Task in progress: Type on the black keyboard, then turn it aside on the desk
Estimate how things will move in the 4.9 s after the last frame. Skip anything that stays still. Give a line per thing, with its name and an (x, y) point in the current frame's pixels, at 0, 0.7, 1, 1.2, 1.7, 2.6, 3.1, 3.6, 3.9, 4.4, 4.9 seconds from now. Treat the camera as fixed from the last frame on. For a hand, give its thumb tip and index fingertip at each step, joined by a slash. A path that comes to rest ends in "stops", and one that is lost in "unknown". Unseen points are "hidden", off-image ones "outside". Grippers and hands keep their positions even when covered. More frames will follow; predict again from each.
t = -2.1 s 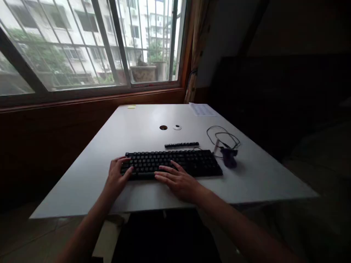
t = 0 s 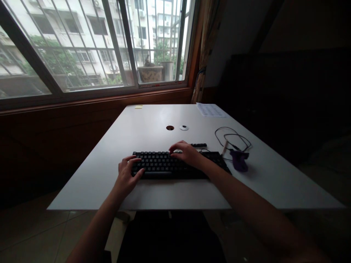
black keycap: (171, 152) (175, 172) (174, 174) (175, 174) (174, 175) hidden hidden hidden hidden hidden hidden
left hand: (142, 169)/(141, 161) (142, 169)/(141, 160) (142, 169)/(141, 161) (142, 169)/(141, 161) (142, 169)/(141, 161) (141, 168)/(140, 160) (146, 173)/(142, 159) stops
right hand: (172, 155)/(169, 152) (176, 174)/(173, 173) (176, 176)/(172, 178) (177, 178)/(172, 174) (180, 182)/(174, 173) (181, 183)/(174, 172) (181, 182)/(173, 173) (181, 182)/(173, 173) (182, 182)/(173, 173) (189, 162)/(182, 158) (178, 146)/(175, 144)

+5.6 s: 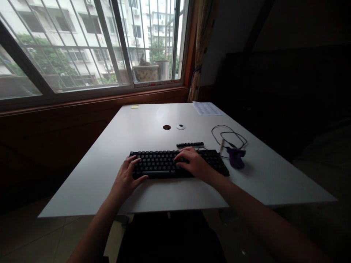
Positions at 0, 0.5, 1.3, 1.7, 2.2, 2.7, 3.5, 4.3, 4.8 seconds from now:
purple cloth: (236, 159) (236, 159) (236, 159) (236, 159) (236, 159) (236, 159) (233, 156) (176, 154) (174, 156)
black keycap: (176, 161) (178, 172) (179, 172) (179, 172) (184, 167) (179, 163) (171, 152) (172, 154) (171, 156)
left hand: (146, 175)/(142, 159) (146, 175)/(141, 160) (145, 175)/(142, 160) (145, 175)/(142, 161) (143, 169)/(144, 165) (178, 167)/(179, 162) (172, 154)/(172, 150) (172, 159)/(172, 155) (171, 160)/(172, 156)
right hand: (178, 163)/(176, 161) (180, 174)/(177, 173) (182, 175)/(178, 172) (181, 175)/(178, 173) (185, 171)/(185, 164) (180, 166)/(183, 161) (228, 152)/(229, 149) (179, 155)/(176, 154) (178, 157)/(175, 156)

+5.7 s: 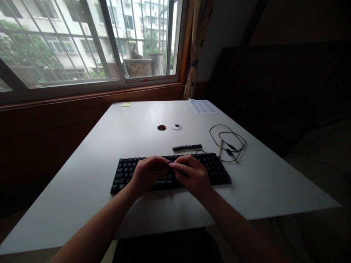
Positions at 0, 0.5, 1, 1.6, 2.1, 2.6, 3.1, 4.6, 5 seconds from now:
purple cloth: (172, 165) (173, 165) (171, 170) (195, 157) (227, 155) (236, 158) (240, 160) stops
black keycap: (168, 164) (169, 163) (168, 169) (168, 166) (167, 166) (169, 165) (171, 165) (174, 181) (175, 181)
left hand: (168, 168)/(169, 164) (166, 170)/(164, 163) (169, 173)/(169, 168) (167, 172)/(162, 166) (165, 169)/(164, 162) (167, 170)/(163, 163) (168, 168)/(166, 162) (169, 183)/(173, 183) (170, 184)/(176, 185)
right hand: (175, 168)/(169, 165) (179, 168)/(174, 165) (176, 173)/(167, 168) (199, 153)/(197, 148) (234, 148)/(233, 143) (241, 154)/(238, 147) (194, 166)/(190, 163) (180, 184)/(177, 180) (180, 184)/(178, 180)

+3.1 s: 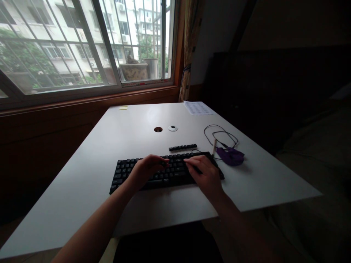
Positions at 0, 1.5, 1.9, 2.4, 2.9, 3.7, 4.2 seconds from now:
black keycap: (167, 164) (171, 179) (172, 179) (172, 179) (172, 180) (172, 181) hidden
left hand: (164, 167)/(163, 162) (166, 181)/(169, 182) (166, 182)/(172, 183) (167, 182)/(173, 182) (167, 182)/(173, 182) (161, 169)/(165, 159) (162, 171)/(164, 158)
right hand: (189, 164)/(185, 161) (177, 182)/(174, 178) (176, 182)/(174, 178) (177, 182)/(175, 178) (176, 182)/(175, 179) (175, 184)/(173, 183) (175, 185)/(172, 180)

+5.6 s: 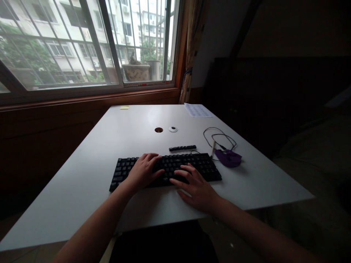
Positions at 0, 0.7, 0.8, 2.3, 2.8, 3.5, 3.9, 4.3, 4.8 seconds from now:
black keycap: (171, 149) (171, 149) (171, 149) (177, 178) (177, 179) (178, 180) (178, 180) (179, 180) hidden
right hand: (180, 190)/(171, 180) (176, 149)/(173, 148) (174, 150)/(170, 147) (180, 181)/(176, 179) (181, 182)/(176, 178) (183, 182)/(177, 178) (183, 182)/(176, 179) (182, 184)/(176, 180) (184, 186)/(178, 170)

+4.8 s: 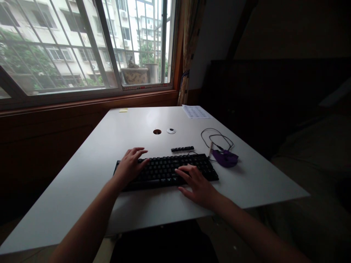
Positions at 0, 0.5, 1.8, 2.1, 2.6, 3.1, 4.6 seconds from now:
left hand: (149, 160)/(149, 152) (108, 148)/(109, 148) (114, 153)/(115, 152) (114, 153)/(115, 153) (114, 153)/(115, 153) (115, 153)/(116, 153) (121, 159)/(121, 162)
right hand: (182, 186)/(176, 171) (183, 187)/(174, 178) (179, 191)/(169, 185) (179, 191)/(169, 184) (179, 191)/(170, 185) (180, 191)/(170, 185) (178, 195)/(170, 185)

